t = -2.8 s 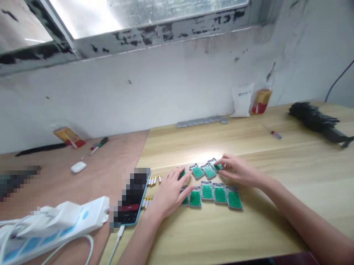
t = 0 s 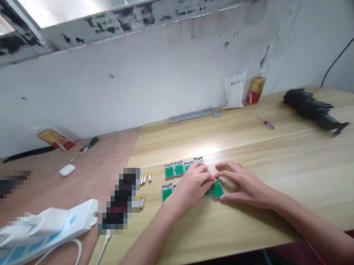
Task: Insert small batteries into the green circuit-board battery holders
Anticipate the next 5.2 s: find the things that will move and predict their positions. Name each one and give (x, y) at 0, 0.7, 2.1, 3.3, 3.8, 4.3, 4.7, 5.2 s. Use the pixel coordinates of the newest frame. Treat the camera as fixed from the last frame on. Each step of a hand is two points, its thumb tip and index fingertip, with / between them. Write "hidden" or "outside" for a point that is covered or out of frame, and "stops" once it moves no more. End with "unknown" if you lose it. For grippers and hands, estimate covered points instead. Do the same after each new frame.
green circuit-board battery holder: (217, 190) (216, 187) (218, 180) (225, 175) (225, 172) (225, 174) stops
small silver and yellow battery: hidden hidden (211, 176) (215, 172) (214, 171) (214, 173) (212, 170) (207, 165)
left hand: (215, 181)/(216, 185) (173, 198)/(177, 186) (209, 182)/(210, 182) (220, 179)/(219, 172) (221, 177)/(219, 172) (218, 178)/(221, 173) (220, 178)/(218, 172) (210, 169)/(210, 163)
right hand: (222, 200)/(215, 182) (221, 199)/(215, 181) (217, 187)/(220, 179) (227, 172)/(226, 169) (229, 172)/(228, 170) (229, 172)/(227, 170) (228, 173)/(228, 170) (227, 177)/(225, 173)

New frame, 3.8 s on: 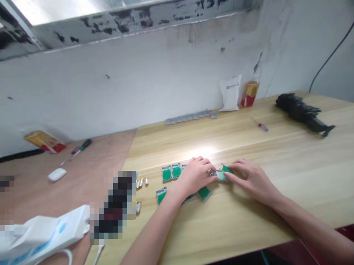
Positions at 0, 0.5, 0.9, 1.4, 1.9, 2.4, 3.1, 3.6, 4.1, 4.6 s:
small silver and yellow battery: (212, 173) (212, 175) (210, 173) (205, 167) (204, 170) (205, 170) (206, 171) (208, 174) stops
left hand: (219, 179)/(216, 174) (216, 181)/(219, 176) (218, 181)/(216, 175) (209, 171)/(208, 166) (212, 175)/(212, 170) (211, 175)/(211, 171) (212, 175)/(211, 172) (213, 179)/(213, 175) stops
right hand: (227, 174)/(225, 172) (227, 174)/(225, 172) (226, 175)/(226, 173) (225, 179)/(223, 175) (221, 182)/(217, 175) (223, 182)/(220, 177) (227, 172)/(222, 174) (227, 181)/(222, 181) stops

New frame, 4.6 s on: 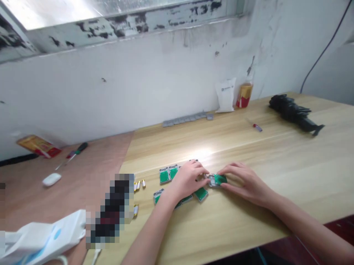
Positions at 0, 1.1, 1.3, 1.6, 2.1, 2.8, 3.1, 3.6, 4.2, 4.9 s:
left hand: (211, 181)/(210, 177) (216, 187)/(214, 179) (216, 188)/(214, 179) (215, 189)/(213, 179) (214, 187)/(213, 179) (214, 188)/(213, 179) (215, 189)/(213, 179) (217, 188)/(214, 179) stops
right hand: (224, 184)/(220, 179) (223, 187)/(221, 181) (224, 186)/(221, 181) (225, 187)/(222, 180) (226, 186)/(222, 180) (230, 182)/(224, 178) (232, 185)/(225, 179) (230, 184)/(225, 179) (231, 187)/(225, 179) (230, 187)/(225, 178)

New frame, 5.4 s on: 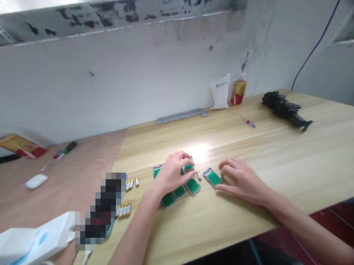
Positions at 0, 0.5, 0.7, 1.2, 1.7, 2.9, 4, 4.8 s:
green circuit-board battery holder: (212, 177) (210, 178) (209, 180) (208, 184) (204, 178) (205, 176) stops
green circuit-board battery holder: (192, 185) (192, 185) (192, 185) (192, 185) (192, 185) (192, 185) (183, 199) (186, 192)
small silver and yellow battery: (199, 175) (198, 172) (199, 172) (202, 165) (199, 161) (200, 168) hidden hidden
small silver and yellow battery: (129, 209) (129, 209) (129, 209) (129, 209) (129, 209) (129, 209) (131, 212) (183, 179)
left hand: (196, 171)/(195, 168) (201, 176)/(198, 176) (201, 174)/(200, 174) (199, 167)/(200, 166) (199, 165)/(201, 162) (202, 170)/(204, 173) (134, 215)/(135, 210) (182, 180)/(185, 181)
right hand: (218, 187)/(225, 181) (214, 190)/(208, 170) (212, 192)/(208, 174) (213, 197)/(209, 176) (210, 192)/(206, 172) (208, 187)/(203, 170) (191, 204)/(187, 183) (190, 202)/(190, 183)

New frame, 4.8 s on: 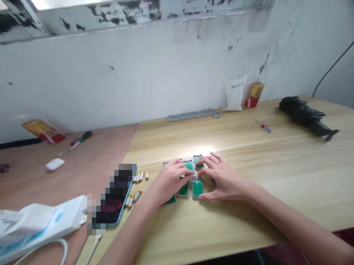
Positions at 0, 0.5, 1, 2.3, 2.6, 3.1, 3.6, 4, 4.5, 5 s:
small silver and yellow battery: (137, 197) (137, 197) (137, 197) (178, 181) (180, 180) (179, 180) (180, 179) (181, 177) (182, 178) (185, 180)
left hand: (193, 177)/(195, 178) (197, 181)/(197, 184) (175, 195)/(178, 177) (175, 183)/(177, 183) (177, 182)/(180, 182) (177, 181)/(179, 181) (179, 182)/(182, 182) (179, 181)/(184, 180) (181, 182)/(185, 182) (184, 180)/(186, 183)
right hand: (201, 199)/(201, 181) (201, 199)/(199, 181) (204, 199)/(200, 182) (184, 202)/(180, 181) (183, 201)/(178, 179) (183, 199)/(179, 179) (186, 198)/(180, 177) stops

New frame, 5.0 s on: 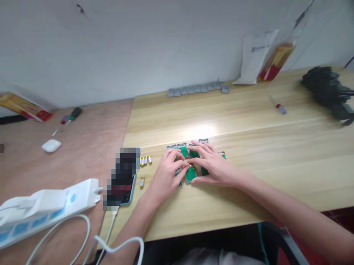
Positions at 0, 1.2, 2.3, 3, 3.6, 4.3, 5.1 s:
green circuit-board battery holder: hidden (165, 179) (165, 179) (165, 179) (165, 184) stops
small silver and yellow battery: (142, 183) (154, 189) (179, 173) (176, 174) hidden hidden hidden
small silver and yellow battery: (137, 189) (137, 189) (137, 189) (144, 187) (161, 182) (164, 181) (164, 183)
left hand: (190, 166)/(192, 168) (157, 193)/(156, 187) (179, 174)/(179, 174) (145, 187)/(145, 186) (159, 182)/(163, 179) (162, 180)/(168, 177) (163, 180)/(162, 180)
right hand: (193, 182)/(185, 164) (183, 190)/(181, 167) (182, 191)/(182, 172) (174, 195)/(171, 168) (168, 197)/(169, 177) (168, 196)/(169, 177) (167, 200)/(169, 180)

